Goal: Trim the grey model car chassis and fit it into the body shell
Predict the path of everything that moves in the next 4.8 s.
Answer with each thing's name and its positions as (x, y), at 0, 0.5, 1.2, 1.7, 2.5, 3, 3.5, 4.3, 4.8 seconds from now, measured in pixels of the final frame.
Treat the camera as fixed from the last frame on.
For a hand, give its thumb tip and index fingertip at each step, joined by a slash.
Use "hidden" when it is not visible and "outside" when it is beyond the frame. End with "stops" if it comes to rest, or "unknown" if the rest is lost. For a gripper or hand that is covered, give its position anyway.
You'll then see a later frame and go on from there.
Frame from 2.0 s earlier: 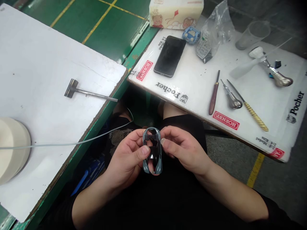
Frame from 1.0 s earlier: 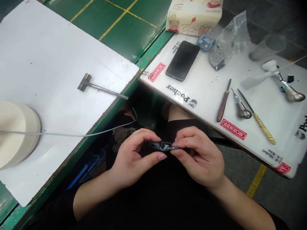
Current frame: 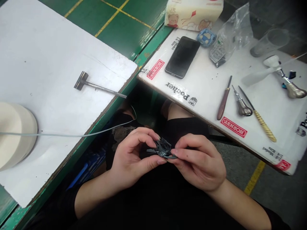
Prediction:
left hand: (165, 161)/(155, 150) (163, 150)/(158, 141) (164, 141)/(159, 143) (170, 158)/(165, 141) (170, 161)/(165, 140) (167, 151)/(162, 135) (161, 144)/(157, 132) (164, 149)/(161, 133) (163, 150)/(158, 132)
right hand: (172, 156)/(172, 154) (176, 134)/(178, 139) (174, 132)/(175, 138) (169, 133)/(172, 140) (165, 137)/(165, 143) (169, 142)/(163, 132) (163, 148)/(162, 129) (172, 142)/(173, 152) (171, 151)/(169, 152)

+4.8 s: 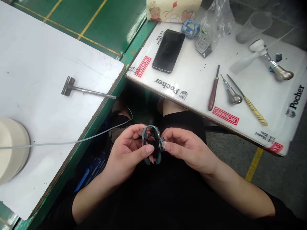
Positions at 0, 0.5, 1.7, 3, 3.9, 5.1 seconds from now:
grey-blue model car body shell: (152, 145) (152, 146) (154, 148) (152, 143) (153, 148) (157, 153)
left hand: (155, 147)/(150, 129) (155, 147)/(149, 132) (154, 142)/(152, 129) (156, 150)/(151, 130) (154, 145)/(151, 130) (158, 155)/(157, 134)
right hand: (161, 147)/(163, 148) (159, 151)/(164, 150) (157, 143)/(162, 147) (157, 152)/(159, 147) (157, 143)/(155, 138) (163, 158)/(166, 152)

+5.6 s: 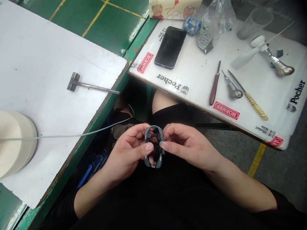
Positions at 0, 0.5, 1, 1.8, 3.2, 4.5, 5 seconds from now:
grey-blue model car body shell: (154, 146) (145, 145) (150, 139) (156, 126) (170, 149) (155, 134) (154, 133)
left hand: (156, 145)/(153, 128) (144, 139)/(146, 126) (150, 134)/(152, 122) (158, 144)/(150, 123) (170, 165)/(162, 131) (159, 142)/(156, 125) (161, 147)/(155, 128)
right hand: (157, 151)/(165, 144) (146, 143)/(155, 134) (150, 129)/(155, 126) (159, 140)/(164, 121) (150, 179)/(149, 141) (163, 120)/(158, 123) (156, 126)/(159, 132)

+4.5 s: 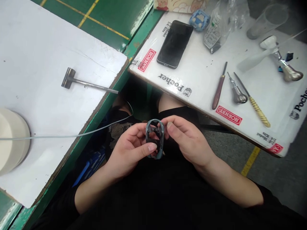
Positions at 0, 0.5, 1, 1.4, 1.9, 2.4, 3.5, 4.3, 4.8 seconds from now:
grey-blue model car body shell: (155, 139) (154, 139) (154, 141) (154, 142) (154, 138) (150, 139) (153, 139) (158, 143) (160, 142)
left hand: (159, 149)/(156, 130) (161, 153)/(155, 133) (159, 152)/(156, 134) (158, 145)/(156, 134) (159, 147)/(154, 133) (155, 141)/(150, 131) (159, 148)/(153, 135) (153, 143)/(153, 132) (160, 140)/(155, 135)
right hand: (164, 126)/(158, 127) (157, 132)/(159, 137) (158, 131)/(161, 139) (160, 128)/(162, 140) (160, 127)/(165, 141) (152, 142)/(157, 133) (162, 142)/(158, 139) (166, 126)/(165, 126) (166, 126)/(166, 126)

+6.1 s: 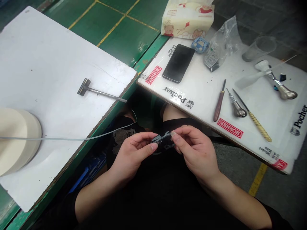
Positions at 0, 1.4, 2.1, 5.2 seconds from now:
left hand: (160, 145)/(158, 136) (158, 141)/(156, 137) (162, 157)/(156, 136) unknown
right hand: (172, 134)/(171, 135) (172, 133)/(173, 134) (174, 133)/(178, 140) unknown

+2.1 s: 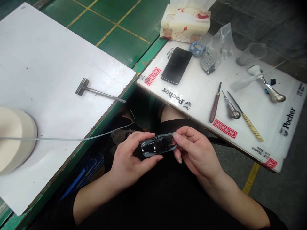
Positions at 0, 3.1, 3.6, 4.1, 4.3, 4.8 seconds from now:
grey-blue model car body shell: hidden hidden hidden hidden (185, 132) (164, 141)

